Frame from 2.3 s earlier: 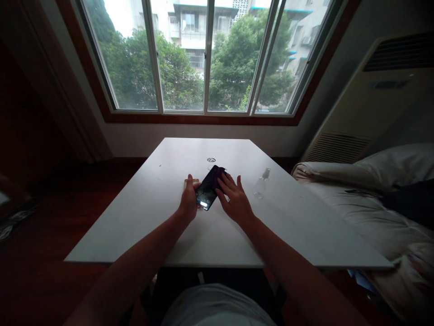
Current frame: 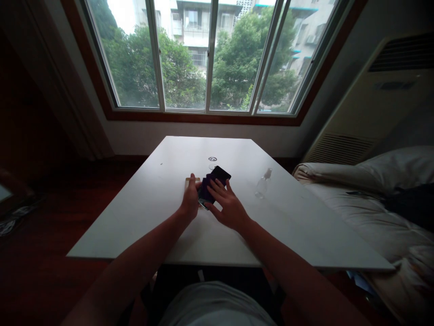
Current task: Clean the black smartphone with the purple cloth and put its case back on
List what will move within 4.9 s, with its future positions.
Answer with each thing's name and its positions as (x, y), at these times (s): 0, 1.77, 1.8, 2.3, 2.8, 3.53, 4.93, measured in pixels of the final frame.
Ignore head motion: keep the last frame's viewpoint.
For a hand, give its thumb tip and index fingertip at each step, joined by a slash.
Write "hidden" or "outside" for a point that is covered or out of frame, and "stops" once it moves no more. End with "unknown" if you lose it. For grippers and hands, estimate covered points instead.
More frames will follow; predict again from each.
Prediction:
purple cloth: (208, 187) (216, 182) (220, 179) (204, 195) (213, 185) (203, 194) (206, 192)
right hand: (208, 204)/(207, 186) (214, 197)/(213, 181) (215, 194)/(216, 179) (204, 215)/(199, 197) (210, 204)/(210, 185) (201, 220)/(200, 193) (208, 206)/(206, 187)

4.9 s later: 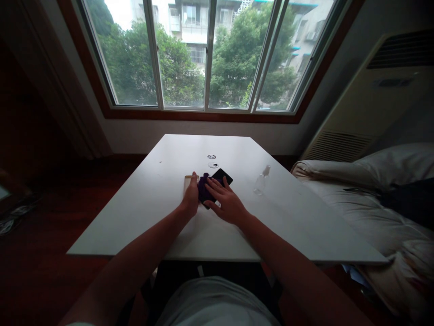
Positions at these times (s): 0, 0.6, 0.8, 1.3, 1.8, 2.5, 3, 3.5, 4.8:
black smartphone with pale back: (216, 187) (207, 183) (207, 183) (208, 183) (208, 184) (212, 186) stops
purple cloth: (205, 188) (203, 188) (213, 180) (207, 186) (200, 196) (216, 180) (203, 193) (218, 179) (212, 184)
right hand: (206, 203)/(204, 184) (206, 206)/(202, 188) (213, 196)/(212, 179) (214, 196)/(206, 187) (208, 206)/(197, 201) (222, 189)/(215, 183) (217, 198)/(204, 193) (226, 188)/(215, 180) (223, 192)/(210, 185)

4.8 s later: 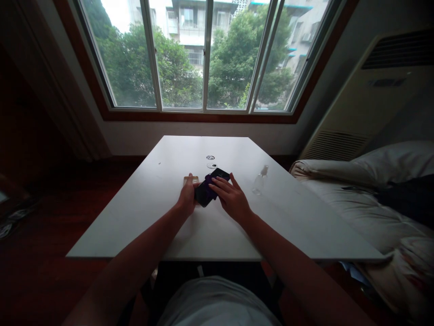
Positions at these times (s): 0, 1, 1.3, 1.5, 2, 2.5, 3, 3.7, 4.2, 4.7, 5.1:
black smartphone with pale back: (212, 187) (221, 187) (218, 185) (218, 184) (219, 184) (220, 184) (224, 191) (223, 194) (222, 190) (221, 185) (218, 183)
purple cloth: (211, 185) (231, 181) (229, 183) (229, 183) (229, 185) (238, 175) (234, 174) (230, 175) (213, 184) (208, 189) (208, 204)
left hand: (192, 173)/(206, 184) (219, 188)/(216, 195) (216, 187)/(214, 192) (217, 189)/(214, 191) (218, 187)/(214, 190) (215, 187)/(215, 190) (218, 190)/(217, 195) (219, 192)/(217, 198) (213, 188)/(214, 191) (205, 177)/(211, 185) (210, 179)/(210, 188)
right hand: (221, 192)/(209, 185) (227, 178)/(223, 184) (224, 181)/(221, 183) (223, 181)/(220, 182) (224, 181)/(222, 182) (239, 175)/(238, 172) (237, 177)/(236, 171) (234, 179)/(231, 169) (219, 191)/(213, 183) (215, 196)/(208, 190) (211, 206)/(205, 205)

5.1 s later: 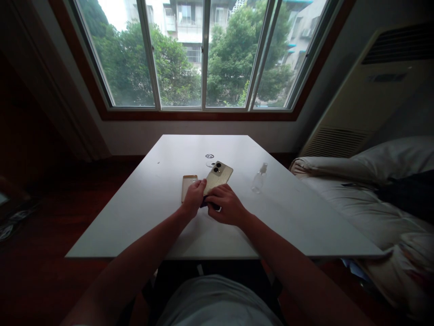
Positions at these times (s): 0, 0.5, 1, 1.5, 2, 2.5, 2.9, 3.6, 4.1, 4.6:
black smartphone with pale back: (216, 182) (215, 183) (204, 176) (217, 184) (213, 176) (211, 179) (219, 182) (215, 184) (210, 184) (209, 187)
purple cloth: (206, 203) (220, 178) (205, 197) (226, 176) (208, 188) (233, 175) (225, 193) (223, 193) (220, 200) (217, 201)
left hand: (208, 178)/(208, 187) (205, 178)/(208, 185) (194, 172)/(199, 178) (207, 180)/(208, 188) (203, 176)/(205, 183) (201, 175)/(205, 180) (214, 185)/(212, 193) (211, 184)/(213, 187) (209, 188)/(209, 185) (212, 198)/(210, 188)
right hand: (210, 205)/(203, 203) (224, 183)/(221, 176) (214, 200)/(206, 194) (228, 179)/(226, 173) (212, 196)/(205, 189) (238, 174)/(238, 170) (223, 177)/(214, 185) (220, 179)/(219, 186) (214, 190)/(213, 189) (212, 191)/(212, 192)

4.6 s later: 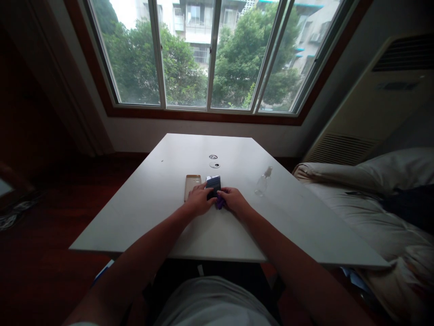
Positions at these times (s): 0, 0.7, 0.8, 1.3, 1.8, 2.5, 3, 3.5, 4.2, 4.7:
purple cloth: (220, 202) (237, 183) (234, 182) (223, 209) (214, 208) (214, 216) (233, 185) (229, 195) stops
left hand: (216, 199)/(214, 189) (217, 203)/(214, 191) (217, 202)/(214, 191) (216, 202)/(213, 191) (211, 188)/(212, 185) (205, 185)/(209, 182) (215, 195)/(208, 186) (218, 202)/(208, 184) (217, 203)/(207, 182) (205, 172)/(208, 175)
right hand: (216, 192)/(216, 192) (237, 182)/(236, 179) (234, 187)/(231, 181) (228, 222)/(216, 211) (219, 207)/(214, 200) (215, 204)/(208, 201) (233, 182)/(234, 176) (222, 186)/(222, 189) (219, 192)/(218, 191) (219, 187)/(218, 185)

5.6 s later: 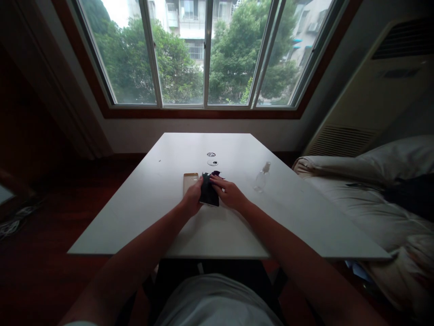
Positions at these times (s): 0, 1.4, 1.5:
black smartphone with pale back: (210, 190) (198, 184) (196, 183)
purple cloth: (215, 179) (204, 184) (200, 188)
left hand: (204, 176)/(212, 178) (186, 169)/(206, 173) (182, 169)/(200, 173)
right hand: (214, 186)/(208, 179) (203, 206)/(196, 186) (199, 215)/(190, 192)

